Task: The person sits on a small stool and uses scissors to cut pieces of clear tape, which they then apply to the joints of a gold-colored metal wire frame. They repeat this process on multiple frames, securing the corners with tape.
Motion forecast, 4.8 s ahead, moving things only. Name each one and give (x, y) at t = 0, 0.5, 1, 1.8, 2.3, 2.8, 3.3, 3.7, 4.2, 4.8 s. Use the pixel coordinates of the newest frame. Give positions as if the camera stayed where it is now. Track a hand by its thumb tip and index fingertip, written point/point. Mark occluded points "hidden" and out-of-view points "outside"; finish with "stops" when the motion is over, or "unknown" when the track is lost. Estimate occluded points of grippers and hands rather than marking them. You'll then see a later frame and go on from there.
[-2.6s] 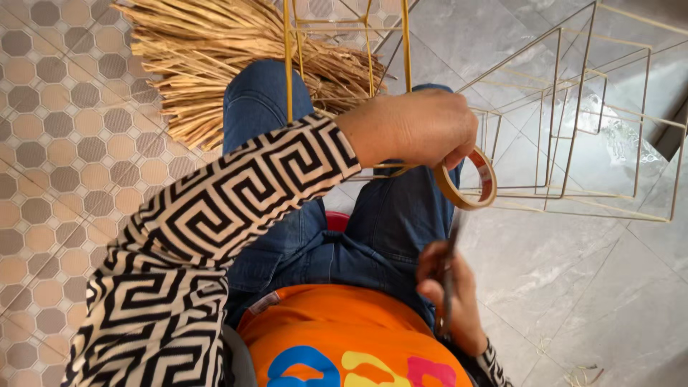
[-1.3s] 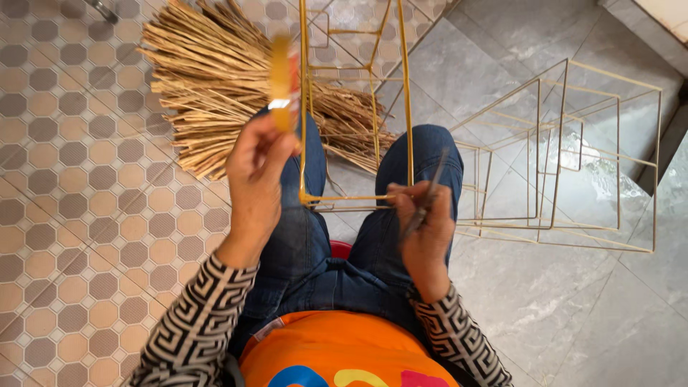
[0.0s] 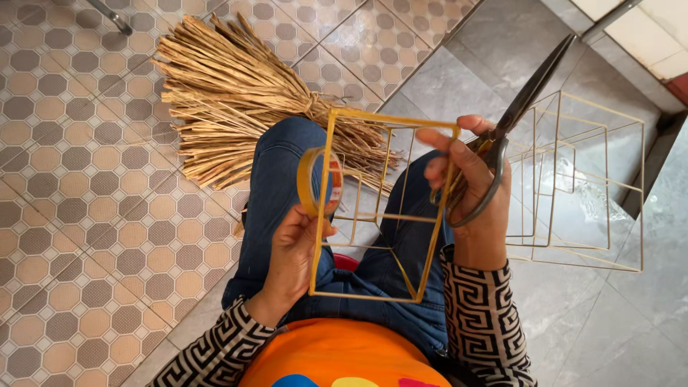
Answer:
roll of yellowish tape: (319, 183) (265, 186) (418, 219) (418, 212) (489, 221) (447, 215) (438, 215) (433, 216) (439, 217) (463, 213)
large dark metal scissors: (500, 134) (554, 229) (521, 226) (513, 205) (581, 203) (524, 205) (511, 209) (504, 208) (506, 211) (544, 224)
gold wire frame with taped edges: (382, 204) (379, 194) (379, 194) (379, 194) (379, 194) (371, 195) (376, 194) (377, 199) (380, 197) (378, 186)
left hand: (319, 219)/(326, 211) (287, 250)/(290, 230) (340, 196)/(342, 162) (355, 198)/(353, 173) (355, 200)/(352, 186) (352, 196)/(356, 164) (381, 202)/(393, 182) (398, 217)/(391, 194) (417, 216)/(418, 199) (447, 208)/(456, 202)
right hand: (461, 146)/(467, 124) (502, 232)/(527, 195) (488, 247)/(478, 205) (482, 226)/(464, 193) (523, 213)/(536, 189) (483, 210)/(488, 183) (480, 212)/(481, 186) (477, 212)/(475, 187) (478, 211)/(476, 191) (495, 220)/(512, 199)

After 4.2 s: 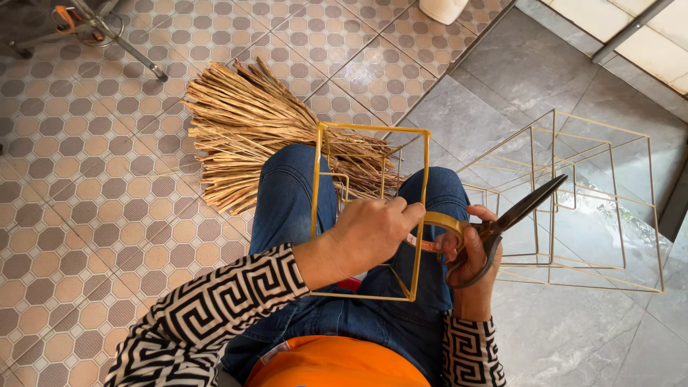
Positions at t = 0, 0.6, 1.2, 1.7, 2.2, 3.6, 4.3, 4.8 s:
roll of yellowish tape: (434, 233) (454, 228) (439, 198) (457, 207) (494, 172) (269, 144) (254, 152) (252, 175)
large dark metal scissors: (500, 226) (534, 237) (492, 287) (427, 276) (437, 253) (435, 277) (467, 209) (481, 200)
gold wire frame with taped edges: (369, 212) (356, 199) (356, 199) (356, 199) (356, 199) (355, 203) (362, 171) (364, 160)
left hand: (410, 232)/(410, 215) (437, 223)/(447, 217) (430, 196)/(432, 190) (424, 197)/(437, 202) (466, 177)/(479, 177) (282, 175)/(282, 167) (268, 181)/(265, 171) (264, 209)/(261, 195)
right hand: (471, 226)/(470, 208) (484, 233)/(502, 213) (453, 292)/(470, 261) (405, 282)/(404, 261) (420, 261)/(412, 252) (400, 282)/(403, 261) (433, 214)/(428, 194) (449, 207)/(450, 182)

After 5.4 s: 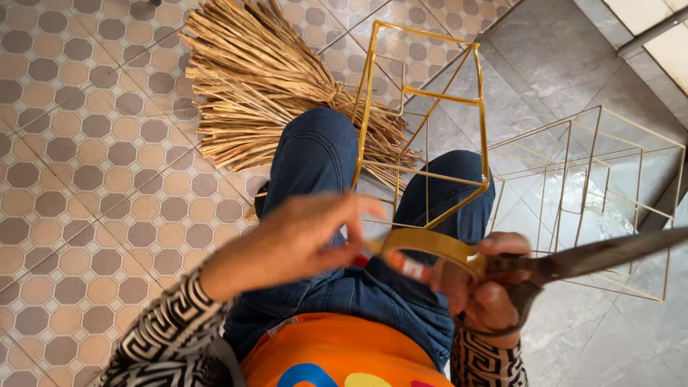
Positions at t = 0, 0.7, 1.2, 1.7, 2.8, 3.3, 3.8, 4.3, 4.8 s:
roll of yellowish tape: (430, 256) (448, 201) (511, 224) (537, 211) (489, 194) (493, 198) (497, 199) (503, 186) (529, 210)
large dark metal scissors: (554, 267) (561, 218) (638, 249) (624, 237) (561, 214) (559, 215) (577, 222) (557, 259) (458, 257)
left hand: (363, 254)/(383, 214) (358, 151)/(350, 143) (374, 169)/(375, 156) (368, 166)/(373, 143) (392, 173)/(396, 163) (466, 189)/(470, 179) (505, 190)/(519, 160) (479, 186)/(491, 180) (487, 186)/(505, 196)
right hand: (491, 291)/(481, 238) (497, 225)/(498, 189) (581, 253)/(579, 185) (547, 228)/(588, 200) (511, 212)/(532, 184) (509, 212)/(530, 188) (522, 218)/(548, 195) (511, 258)/(532, 234) (433, 261)/(435, 245)

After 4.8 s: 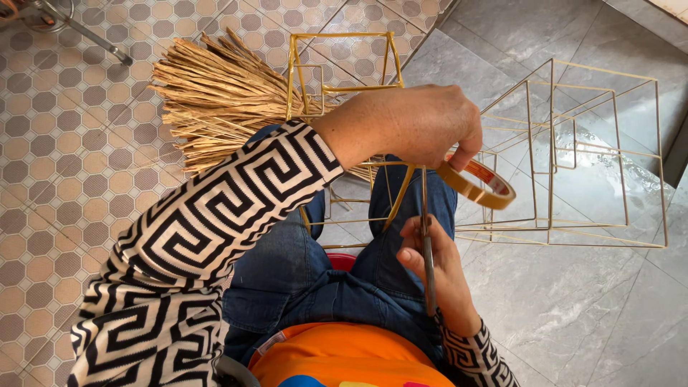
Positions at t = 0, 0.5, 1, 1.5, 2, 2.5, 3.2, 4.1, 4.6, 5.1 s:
roll of yellowish tape: (476, 181) (525, 147) (269, 19) (238, 136) (247, 139) (250, 139) (263, 141) (284, 142) (298, 144) (297, 144)
large dark metal scissors: (427, 242) (432, 221) (420, 151) (413, 203) (411, 203) (412, 203) (410, 200) stops
left hand: (431, 166)/(450, 171) (481, 144)/(495, 145) (286, 101)/(279, 86) (259, 172)/(255, 161) (266, 175)/(266, 167) (268, 174)/(268, 166) (280, 174)/(280, 168) (297, 175)/(299, 168) (308, 178)/(310, 178) (307, 179)/(308, 180)
right hand: (399, 251)/(405, 234) (407, 221)/(409, 213) (396, 158)/(411, 154) (387, 198)/(394, 178) (387, 199)/(393, 183) stops

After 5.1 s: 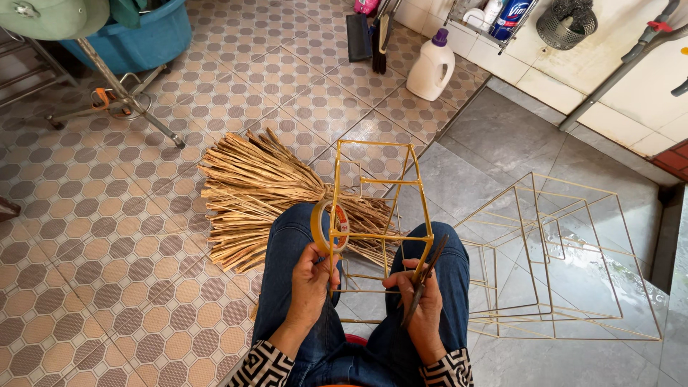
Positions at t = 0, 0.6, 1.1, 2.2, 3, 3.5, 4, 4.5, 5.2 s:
roll of yellowish tape: (330, 225) (330, 227) (319, 225) (307, 212) (299, 224) (374, 271) (372, 245) (391, 240) (438, 242)
large dark metal scissors: (423, 279) (424, 279) (432, 269) (444, 213) (475, 229) (443, 244) (436, 235) (453, 210) (475, 238)
left hand: (335, 255)/(335, 256) (334, 257)/(336, 256) (330, 252)/(328, 250) (321, 238)/(321, 229) (307, 262)/(305, 251) (323, 275)/(319, 247) (322, 231)/(317, 212) (337, 238)/(340, 220) (333, 235)/(333, 219)
right hand: (402, 276)/(407, 262) (403, 277)/(407, 263) (410, 270)/(413, 255) (421, 218)/(421, 205) (440, 226)/(453, 212) (410, 269)/(406, 240) (401, 247)/(409, 228) (432, 231)/(427, 211) (446, 247)/(457, 220)

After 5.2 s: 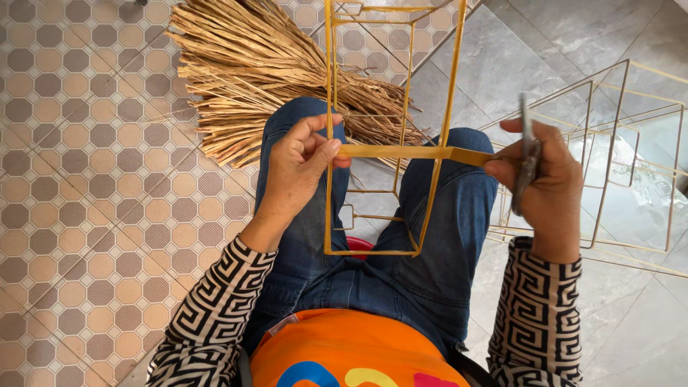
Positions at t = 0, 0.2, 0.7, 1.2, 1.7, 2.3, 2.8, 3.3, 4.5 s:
roll of yellowish tape: (473, 158) (457, 159) (464, 141) (460, 141) (460, 140) (447, 154) (394, 205) (389, 224) (562, 173)
large dark metal scissors: (527, 156) (487, 160) (432, 161) (430, 150) (428, 150) (470, 159) (447, 172) (451, 197) outside
gold wire frame with taped edges: (389, 129) (385, 129) (375, 136) (374, 135) (373, 135) (372, 142) (330, 157) (349, 153) (393, 105)
left hand: (337, 143)/(338, 119) (335, 144)/(335, 118) (330, 145)/(313, 103) (349, 151)/(359, 134) (400, 153)/(398, 143) (416, 162)/(420, 153) (354, 227)/(352, 221) (362, 246)/(327, 234) (295, 154)/(299, 152)
right hand: (483, 165)/(507, 129) (466, 167)/(489, 133) (436, 179)/(444, 132) (424, 171)/(437, 123) (429, 171)/(440, 122) (453, 178)/(467, 136) (411, 196)/(407, 142) (400, 206)/(415, 152) (600, 189)/(674, 127)

